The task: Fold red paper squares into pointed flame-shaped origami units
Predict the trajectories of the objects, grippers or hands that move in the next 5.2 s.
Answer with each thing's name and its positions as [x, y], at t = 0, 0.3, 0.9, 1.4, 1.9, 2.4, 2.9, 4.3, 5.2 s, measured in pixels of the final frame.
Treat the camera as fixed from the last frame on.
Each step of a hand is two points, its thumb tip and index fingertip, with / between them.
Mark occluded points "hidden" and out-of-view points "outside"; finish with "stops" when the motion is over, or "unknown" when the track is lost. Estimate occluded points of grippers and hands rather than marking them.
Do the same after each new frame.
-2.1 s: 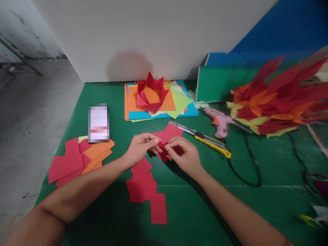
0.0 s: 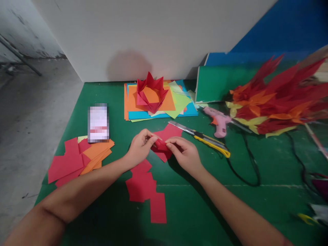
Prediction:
small red folded paper unit: [161, 144] [162, 144] [170, 147] [173, 144] [164, 142] [165, 143] [168, 141] [172, 141] [176, 142]
left hand: [158, 136]/[155, 140] [159, 137]/[153, 137] [160, 147]/[165, 148] [162, 147]/[168, 149] [162, 144]/[163, 142] [162, 146]/[165, 145] [162, 148]/[165, 142] [160, 149]/[164, 150] [161, 147]/[163, 147]
right hand: [168, 142]/[165, 146] [169, 142]/[169, 147] [174, 138]/[177, 142] [176, 136]/[176, 141] [165, 147]/[163, 145] [165, 146]/[164, 148] [166, 146]/[166, 148] [165, 148]/[168, 136] [170, 143]/[176, 139]

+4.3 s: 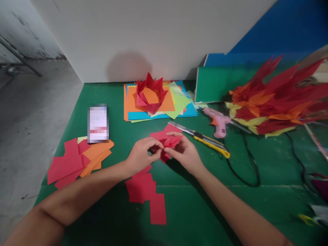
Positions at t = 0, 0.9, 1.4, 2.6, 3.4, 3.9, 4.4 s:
small red folded paper unit: [172, 142] [176, 143] [176, 143] [170, 143] [165, 142] [166, 144] [163, 144]
left hand: [160, 150]/[163, 150] [161, 147]/[162, 147] [161, 148]/[161, 149] [162, 148]/[163, 146] [159, 148]/[157, 148] [162, 147]/[157, 148] [162, 148]/[153, 152]
right hand: [164, 149]/[167, 136] [170, 144]/[176, 140] [171, 144]/[177, 139] [166, 146]/[167, 146] [162, 144]/[166, 150] [162, 147]/[163, 150] [160, 147]/[165, 153]

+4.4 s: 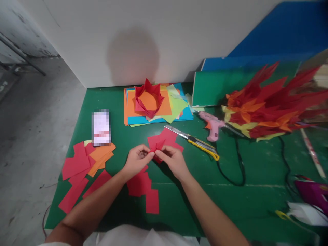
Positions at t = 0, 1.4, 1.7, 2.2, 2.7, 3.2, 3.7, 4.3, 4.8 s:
left hand: [157, 152]/[150, 155] [157, 154]/[155, 158] [158, 154]/[154, 159] [158, 154]/[156, 158] [157, 154]/[154, 161] [155, 151]/[151, 157] [158, 155]/[154, 159] [156, 151]/[153, 152] [154, 150]/[149, 155]
right hand: [155, 151]/[160, 156] [157, 150]/[160, 156] [161, 148]/[161, 156] [160, 147]/[161, 153] [158, 151]/[159, 154] [158, 151]/[161, 156] [158, 151]/[158, 153] [157, 145]/[158, 149] [156, 142]/[157, 146]

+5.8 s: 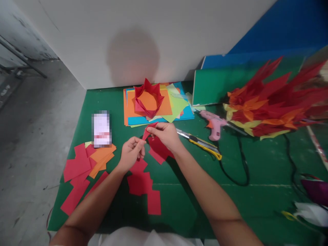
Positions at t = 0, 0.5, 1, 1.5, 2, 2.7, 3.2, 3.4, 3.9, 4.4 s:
small red folded paper unit: [149, 131] [154, 123] [143, 133] [138, 131] stops
red paper rectangle: hidden hidden hidden hidden [176, 150] [176, 150] [177, 149] [177, 147] [169, 144] [169, 146]
yellow utility knife: [197, 143] [197, 143] [197, 143] [197, 143] [197, 141] [198, 136] [200, 140] stops
black and silver cutter: [204, 143] [204, 143] [204, 143] [204, 143] [212, 147] [208, 144] [206, 143] stops
left hand: [144, 140]/[143, 145] [144, 147]/[144, 154] [156, 162]/[153, 168] [157, 159]/[156, 164] [159, 160]/[160, 152] [160, 161]/[164, 154] [158, 158]/[162, 146] [157, 157]/[163, 154] [155, 158]/[163, 157] [155, 159]/[163, 161]
right hand: [146, 127]/[149, 133] [152, 117]/[155, 124] [145, 135]/[141, 134] [152, 136]/[149, 128] [184, 138]/[178, 127] [189, 134]/[191, 128] [169, 150]/[169, 138] [172, 145]/[170, 136] [166, 144]/[161, 135] [171, 144]/[164, 132]

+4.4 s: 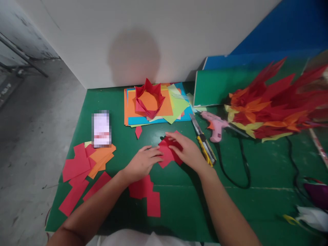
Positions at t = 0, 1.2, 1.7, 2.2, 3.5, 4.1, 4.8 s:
red paper rectangle: [170, 148] [160, 143] [159, 146] [159, 146] [159, 149] [161, 148] [162, 148]
left hand: [155, 159]/[163, 162] [159, 160]/[148, 140] [150, 147]/[154, 144] [155, 152]/[155, 150] stops
right hand: [172, 145]/[165, 133] [171, 138]/[170, 139] [172, 151]/[160, 147] [164, 147]/[165, 148] [162, 147]/[161, 147] [161, 147]/[162, 143] [158, 148]/[158, 149]

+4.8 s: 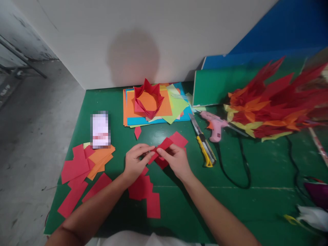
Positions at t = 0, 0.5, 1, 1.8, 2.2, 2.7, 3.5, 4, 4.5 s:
red paper rectangle: [160, 149] [160, 151] [161, 152] [161, 152] [162, 150] [168, 145] [152, 149] [160, 146] [172, 140]
left hand: [153, 151]/[155, 148] [153, 153]/[160, 151] [154, 154]/[162, 154] [154, 157]/[165, 159] [157, 159]/[165, 159] [157, 155]/[158, 161] [155, 153]/[146, 146] [154, 154]/[145, 148] [150, 149]/[141, 144]
right hand: [157, 149]/[158, 150] [163, 144]/[163, 146] [162, 144]/[164, 150] [161, 146]/[162, 151] [162, 145]/[162, 149] [174, 137]/[173, 139] [153, 152]/[154, 153] [176, 139]/[175, 141] [179, 137]/[185, 129]

